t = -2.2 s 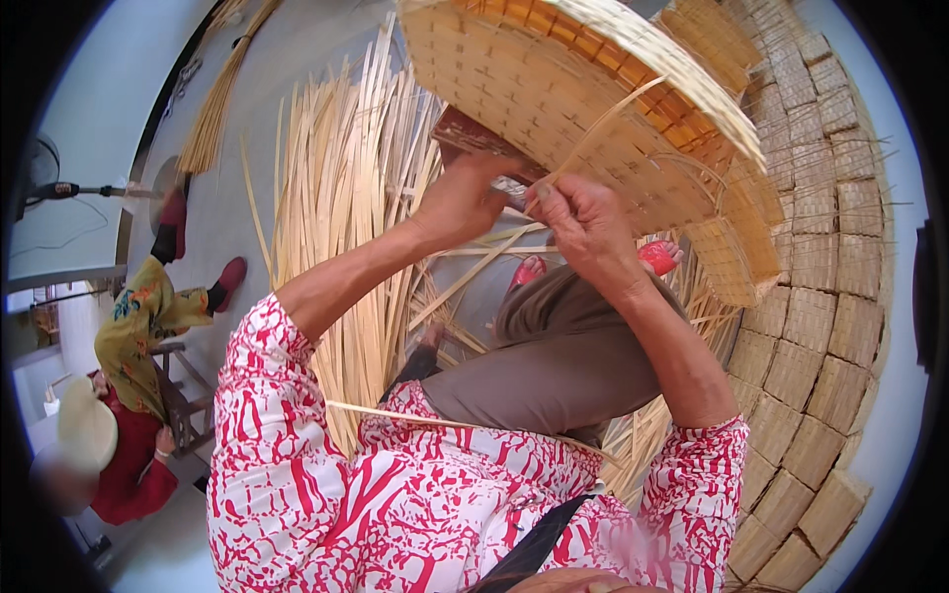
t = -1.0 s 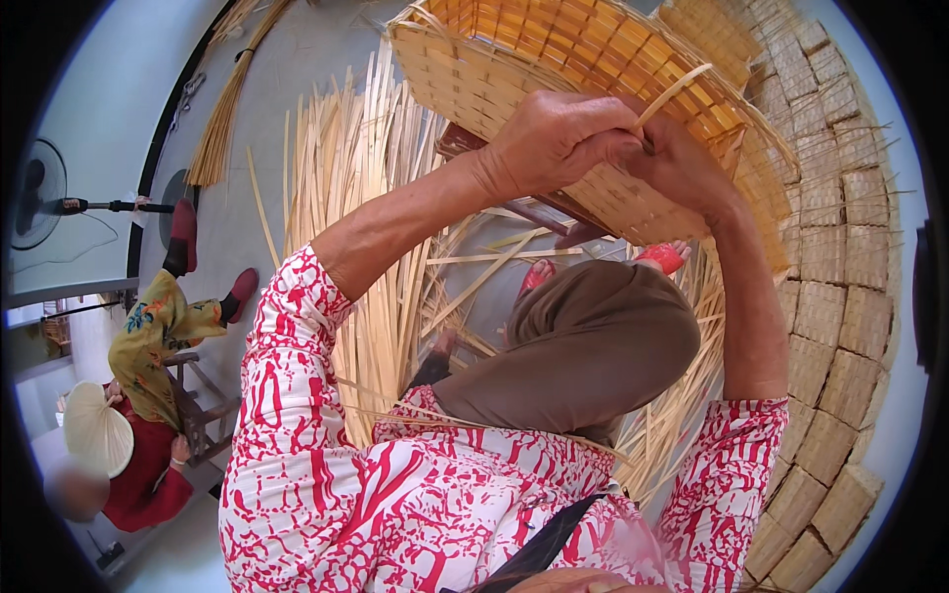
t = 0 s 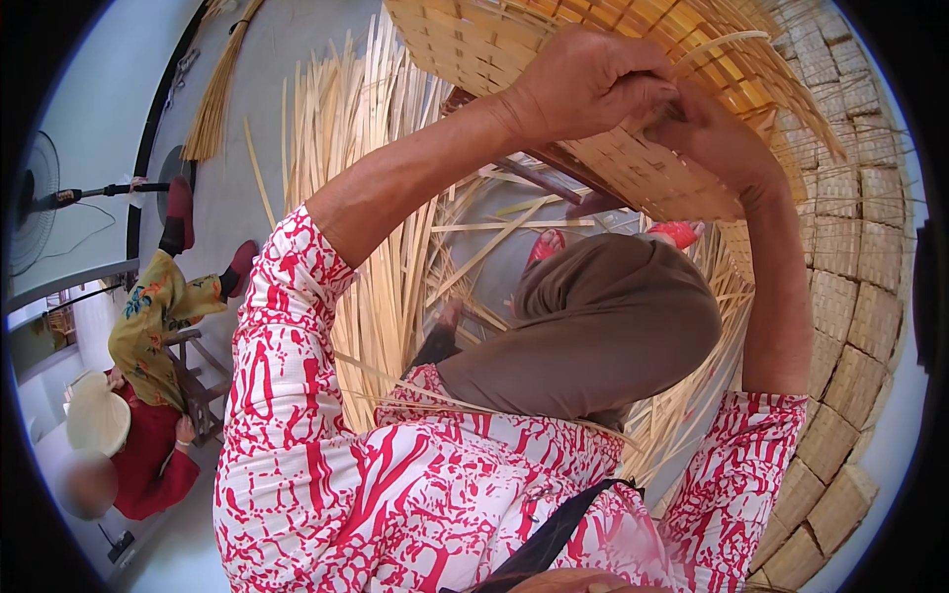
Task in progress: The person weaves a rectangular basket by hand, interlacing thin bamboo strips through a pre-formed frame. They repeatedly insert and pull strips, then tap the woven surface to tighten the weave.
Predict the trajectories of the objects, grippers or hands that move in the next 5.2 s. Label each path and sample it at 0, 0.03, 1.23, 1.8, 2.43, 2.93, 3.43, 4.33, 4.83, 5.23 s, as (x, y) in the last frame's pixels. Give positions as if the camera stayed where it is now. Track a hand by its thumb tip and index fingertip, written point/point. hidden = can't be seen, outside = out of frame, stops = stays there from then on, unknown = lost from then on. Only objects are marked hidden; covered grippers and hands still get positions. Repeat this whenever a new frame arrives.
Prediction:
woven bamboo basket with lid: (623, 96) (622, 97) (646, 121) (642, 118) (643, 107) (644, 109) (654, 122) (647, 139) (639, 122) (619, 72)
thin bamboo strip: (704, 47) (703, 47) (705, 79) (691, 70) (694, 82) (680, 86) (680, 98) (685, 101) (671, 88) (398, 136)
left hand: (662, 96)/(662, 85) (663, 97)/(663, 86) (679, 105)/(692, 101) (660, 116)/(669, 104) (661, 114)/(653, 109) (668, 122)/(656, 111) (667, 126)/(667, 112) (657, 124)/(670, 123) (654, 109)/(659, 102) (618, 144)/(628, 101)
right hand: (651, 128)/(625, 91) (651, 129)/(625, 92) (659, 129)/(641, 94) (646, 135)/(631, 82) (649, 121)/(642, 70) (643, 118)/(642, 70) (644, 141)/(642, 117) (643, 151)/(642, 107) (641, 145)/(632, 106) (670, 142)/(653, 80)

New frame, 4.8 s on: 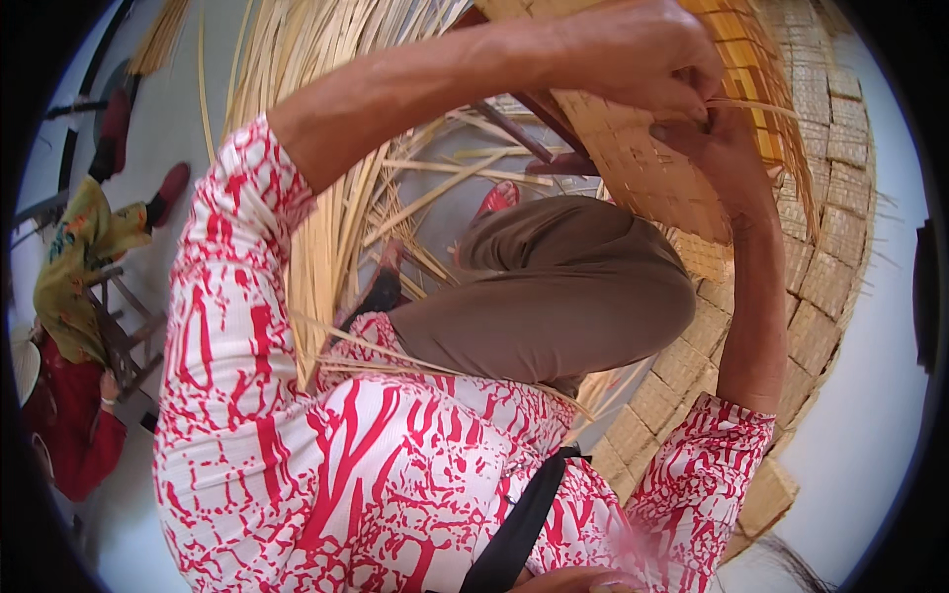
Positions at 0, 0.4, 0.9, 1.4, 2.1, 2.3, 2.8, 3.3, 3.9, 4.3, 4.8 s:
woven bamboo basket with lid: (675, 111) (667, 58) (739, 55) (688, 61) (664, 85) (647, 47) (631, 33) stops
thin bamboo strip: (741, 104) (412, 45) (412, 45) hidden (575, 41) outside (528, 69) (533, 66) (536, 59) (564, 44) (548, 75)
left hand: (697, 107)/(702, 102) (646, 124)/(677, 90) (578, 109)/(601, 104) outside outside outside (462, 128)/(472, 151) (495, 105)/(502, 125) (476, 131)/(482, 141) (488, 105)/(489, 108) (490, 97)/(487, 93)
right hand: (659, 130)/(658, 91) (683, 136)/(686, 75) (751, 56)/(758, 50) outside outside outside (512, 70)/(501, 88) (507, 78)/(504, 87) (518, 69)/(509, 89) (530, 72)/(530, 89) (541, 69)/(535, 88)

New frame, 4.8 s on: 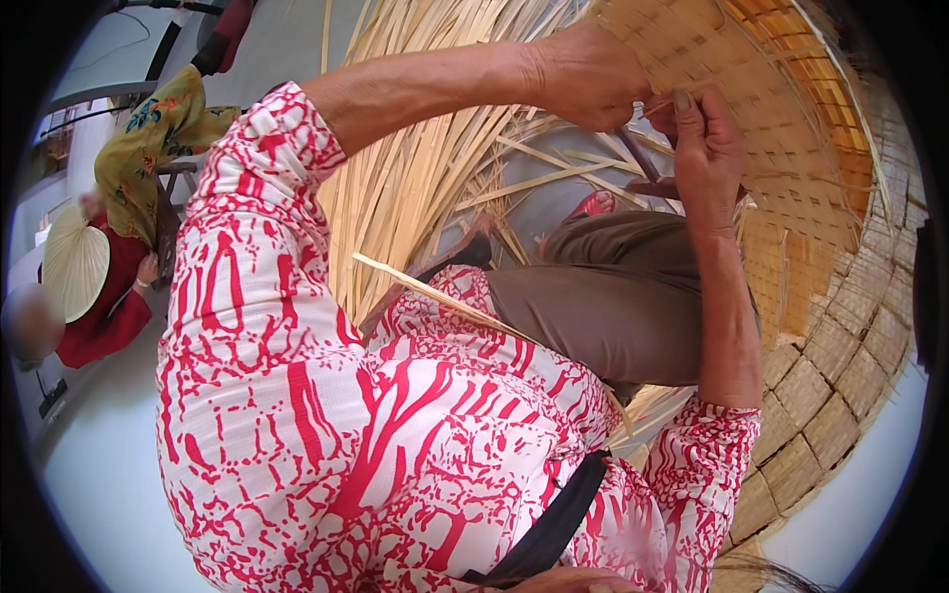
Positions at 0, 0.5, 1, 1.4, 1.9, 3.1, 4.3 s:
woven bamboo basket with lid: (756, 104) (756, 104) (756, 104) (756, 104) (795, 83) (769, 113) (761, 122)
thin bamboo strip: (675, 101) (666, 109) (696, 90) (719, 82) (751, 76) (771, 18) (799, 86)
left hand: (624, 106)/(620, 102) (572, 130)/(562, 123) (702, 91)/(701, 92) (711, 109)/(701, 109) (713, 109)/(712, 107) (727, 52)/(728, 35) (740, 88)/(757, 84)
right hand: (673, 94)/(665, 109) (711, 80)/(690, 93) (661, 100)/(639, 99) (652, 162)/(653, 149) (752, 93)/(754, 69) (723, 89)/(704, 46) (718, 87)/(714, 80)

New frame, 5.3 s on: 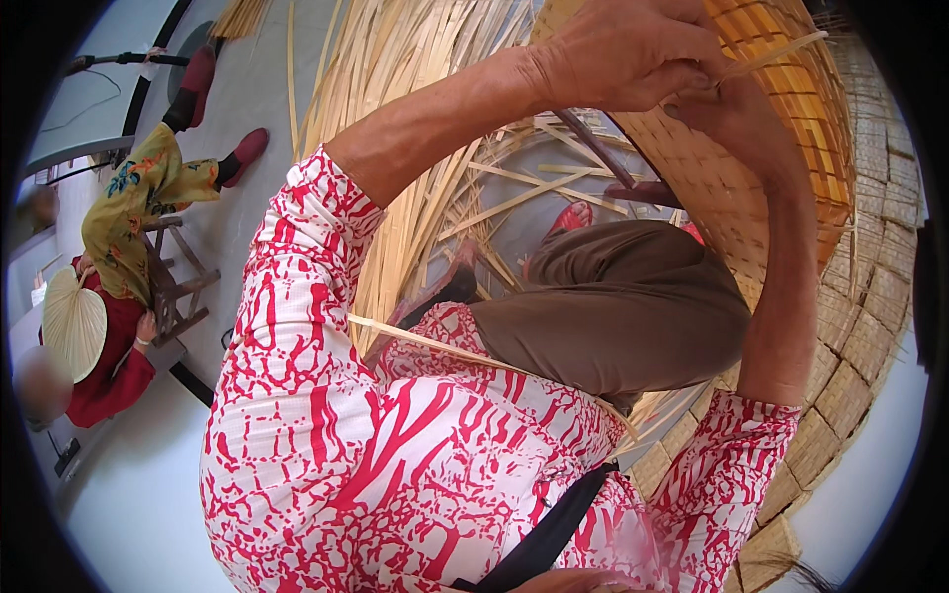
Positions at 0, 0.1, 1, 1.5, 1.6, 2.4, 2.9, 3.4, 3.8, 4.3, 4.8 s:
woven bamboo basket with lid: (727, 126) (727, 127) (728, 121) (721, 120) (720, 123) (719, 114) (709, 91) (721, 68) (722, 99) stops
thin bamboo strip: (759, 62) (759, 58) (768, 35) (773, 33) (777, 40) (765, 52) (713, 55) (646, 41) (713, 114) (753, 104) (719, 150)
left hand: (708, 80)/(716, 75) (706, 76)/(710, 71) (707, 56)/(691, 55) (719, 62)/(707, 51) (722, 64)/(711, 53) (720, 78)/(720, 56) (642, 104)/(636, 91) (596, 77)/(595, 72) (649, 146)/(640, 128) (706, 173)/(694, 165) (633, 171)/(646, 162)
right hand: (680, 96)/(676, 73) (683, 98)/(681, 74) (677, 103)/(673, 61) (680, 105)/(676, 69) (679, 110)/(673, 74) (679, 95)/(670, 58) (684, 78)/(685, 24) (827, 248)/(853, 212) (805, 201)/(828, 159) (797, 200)/(819, 155) (782, 207)/(787, 151)

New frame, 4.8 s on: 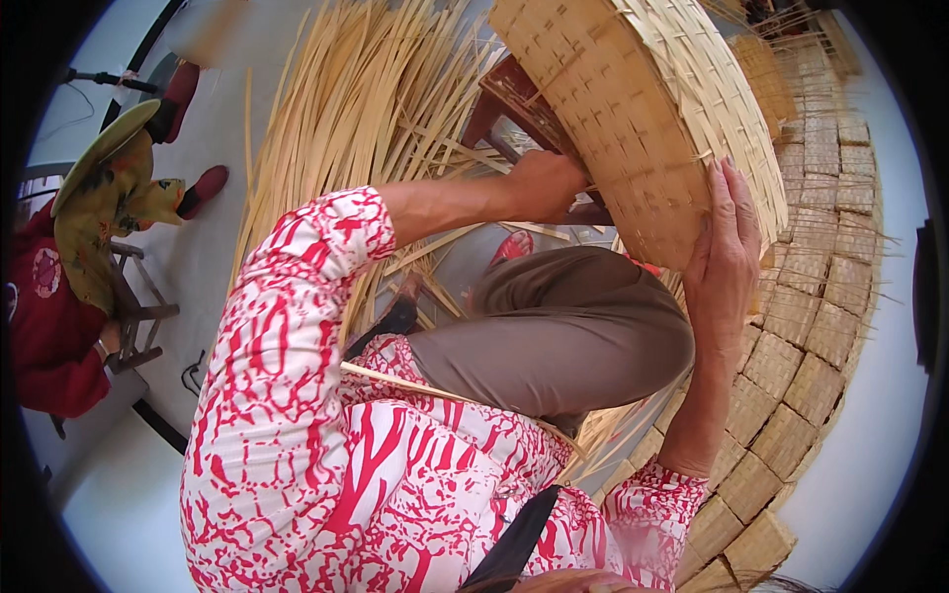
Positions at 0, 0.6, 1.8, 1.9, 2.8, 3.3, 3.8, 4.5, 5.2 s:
woven bamboo basket with lid: (652, 119) (641, 120) (634, 112) (630, 103) (640, 114) (574, 118) (573, 125) (577, 122) (582, 125)
thin bamboo strip: (652, 169) (663, 173) (591, 67) (588, 63) (602, 82) (546, 95) (559, 93) (553, 92) (537, 104)
left hand: (567, 198)/(580, 188) (600, 204)/(594, 196) (548, 103)/(544, 92) (552, 100)/(550, 90) (542, 124)/(543, 118) (488, 144)/(491, 144) (511, 130)/(513, 132) (503, 136)/(507, 135) (484, 159)/(485, 154)
right hand: (715, 216)/(715, 160) (711, 227)/(712, 176) (633, 66)/(642, 16) (624, 73)/(633, 18) (661, 110)/(651, 44) (619, 117)/(576, 50) (626, 111)/(579, 47) stops

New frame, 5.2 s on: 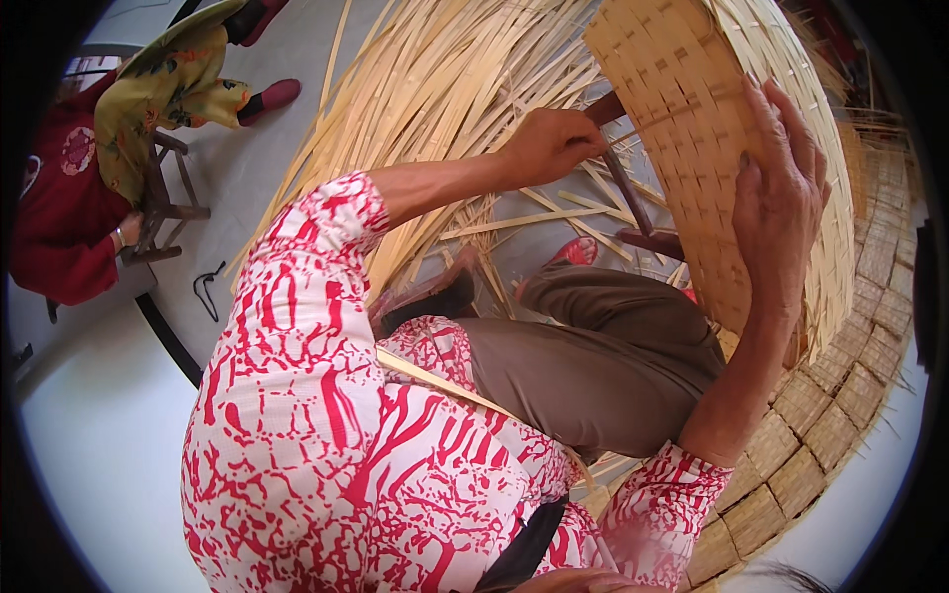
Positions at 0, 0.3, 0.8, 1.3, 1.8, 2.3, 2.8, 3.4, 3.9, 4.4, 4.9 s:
woven bamboo basket with lid: (727, 163) (724, 167) (722, 157) (730, 160) (733, 161) (734, 155) (743, 147) (742, 131) (755, 202) (768, 173) (751, 168)
thin bamboo strip: (667, 117) (663, 127) (670, 114) (666, 113) (673, 102) (673, 106) (697, 122) (711, 180) (718, 225) (719, 143) (731, 166)
left hand: (597, 152)/(599, 147) (591, 175)/(598, 170) (602, 147)/(596, 148) (602, 156)/(601, 127) (626, 130)/(625, 116) (633, 130)/(626, 122) (651, 132)/(630, 114) (657, 121)/(639, 104) (658, 215)/(665, 205) (664, 166)/(669, 161) (677, 179)/(676, 180)
right hand: (769, 165)/(747, 86) (770, 166)/(750, 89) (773, 168)/(750, 88) (770, 167)/(752, 86) (764, 164)/(750, 83) (770, 168)/(752, 85) (769, 170)/(762, 96) (789, 161)/(791, 105) (793, 256)/(818, 214) (804, 165)/(817, 127) (806, 168)/(818, 164)

